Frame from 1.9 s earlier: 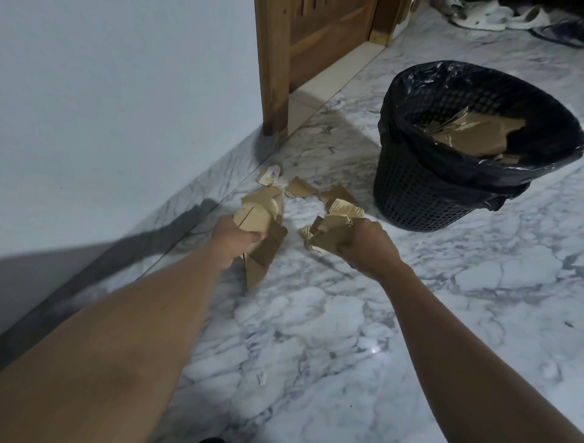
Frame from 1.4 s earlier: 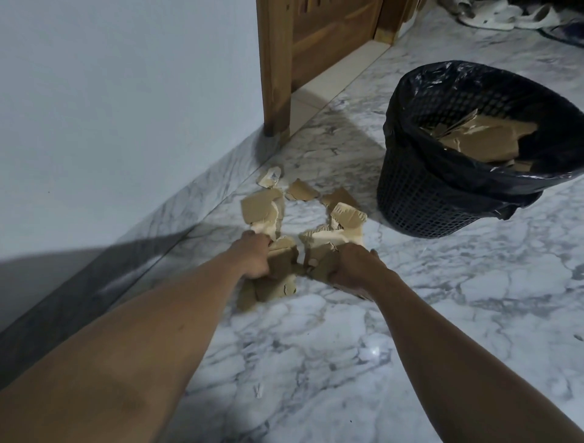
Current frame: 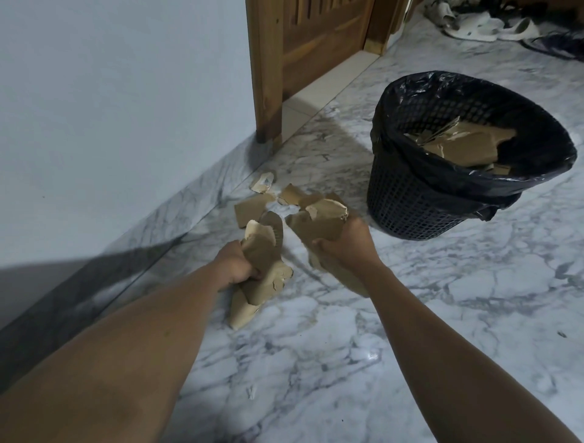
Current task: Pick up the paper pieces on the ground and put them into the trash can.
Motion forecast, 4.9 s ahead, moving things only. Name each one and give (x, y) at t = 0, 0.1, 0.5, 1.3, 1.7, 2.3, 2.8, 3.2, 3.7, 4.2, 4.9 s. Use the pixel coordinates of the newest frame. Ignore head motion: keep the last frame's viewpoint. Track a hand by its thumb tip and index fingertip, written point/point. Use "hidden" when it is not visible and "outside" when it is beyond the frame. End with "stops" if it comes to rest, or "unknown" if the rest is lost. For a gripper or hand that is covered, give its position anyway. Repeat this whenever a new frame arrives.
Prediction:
bunch of torn cardboard pieces: (261, 272) (262, 265) (267, 237) (265, 242) (265, 240) (250, 236) (254, 234) (256, 238) (261, 227) outside (441, 126)
bunch of torn cardboard pieces: (327, 242) (322, 227) (318, 230) (342, 245) (326, 230) (308, 217) (316, 227) (313, 241) (310, 227) (517, 18) (483, 134)
pale cardboard strip: (261, 235) (261, 230) (281, 205) (275, 211) (276, 210) hidden hidden hidden hidden hidden hidden
left hand: (267, 280)/(253, 257) (270, 273)/(252, 247) (265, 241)/(260, 203) (268, 245)/(257, 220) (267, 247)/(256, 220) (256, 237)/(247, 215) (259, 225)/(254, 213) (258, 228)/(256, 209) (254, 227)/(253, 210) (441, 5)/outside (431, 147)/(417, 139)
right hand: (318, 239)/(326, 216) (331, 238)/(333, 216) (335, 246)/(332, 236) (312, 234)/(348, 213) (320, 230)/(337, 200) (301, 229)/(302, 207) (310, 242)/(314, 201) (305, 256)/(313, 217) (295, 224)/(307, 212) outside (483, 132)/(480, 127)

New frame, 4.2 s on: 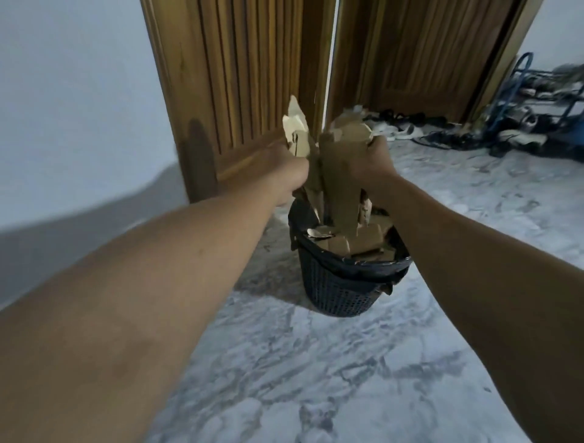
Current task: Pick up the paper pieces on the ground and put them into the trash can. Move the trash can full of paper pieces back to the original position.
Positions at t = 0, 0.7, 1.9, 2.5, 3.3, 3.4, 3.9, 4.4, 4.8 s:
black mesh trash can: (349, 258) (349, 258) (351, 247) (349, 236) (382, 154) (439, 64) outside outside outside
bunch of torn cardboard pieces: (303, 155) (336, 225) (331, 221) stops
bunch of torn cardboard pieces: (345, 169) (364, 230) (382, 230) stops
left hand: (304, 160)/(293, 150) (331, 241)/(323, 235) (325, 222)/(315, 220) (320, 225)/(301, 210) (335, 143)/(282, 125) (383, 31)/(310, 30) unknown
right hand: (344, 149)/(356, 145) (368, 226)/(368, 220) (394, 232)/(401, 235) (373, 230)/(390, 223) (435, 160)/(483, 171) (526, 50)/(576, 88) unknown

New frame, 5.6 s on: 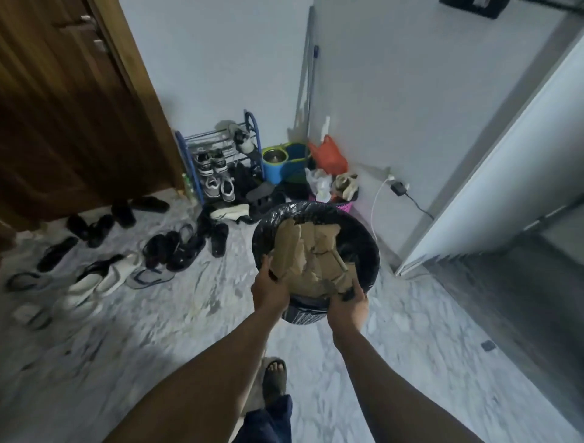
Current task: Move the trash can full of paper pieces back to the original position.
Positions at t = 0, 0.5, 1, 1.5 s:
black mesh trash can: (315, 260) (366, 223) (377, 239) (372, 245)
left hand: (283, 274)/(268, 251) (341, 215)/(337, 201) (354, 235)/(353, 226) (350, 253)/(347, 231)
right hand: (334, 294)/(348, 276) (380, 243)/(392, 238) (371, 254)/(388, 261) (357, 260)/(388, 263)

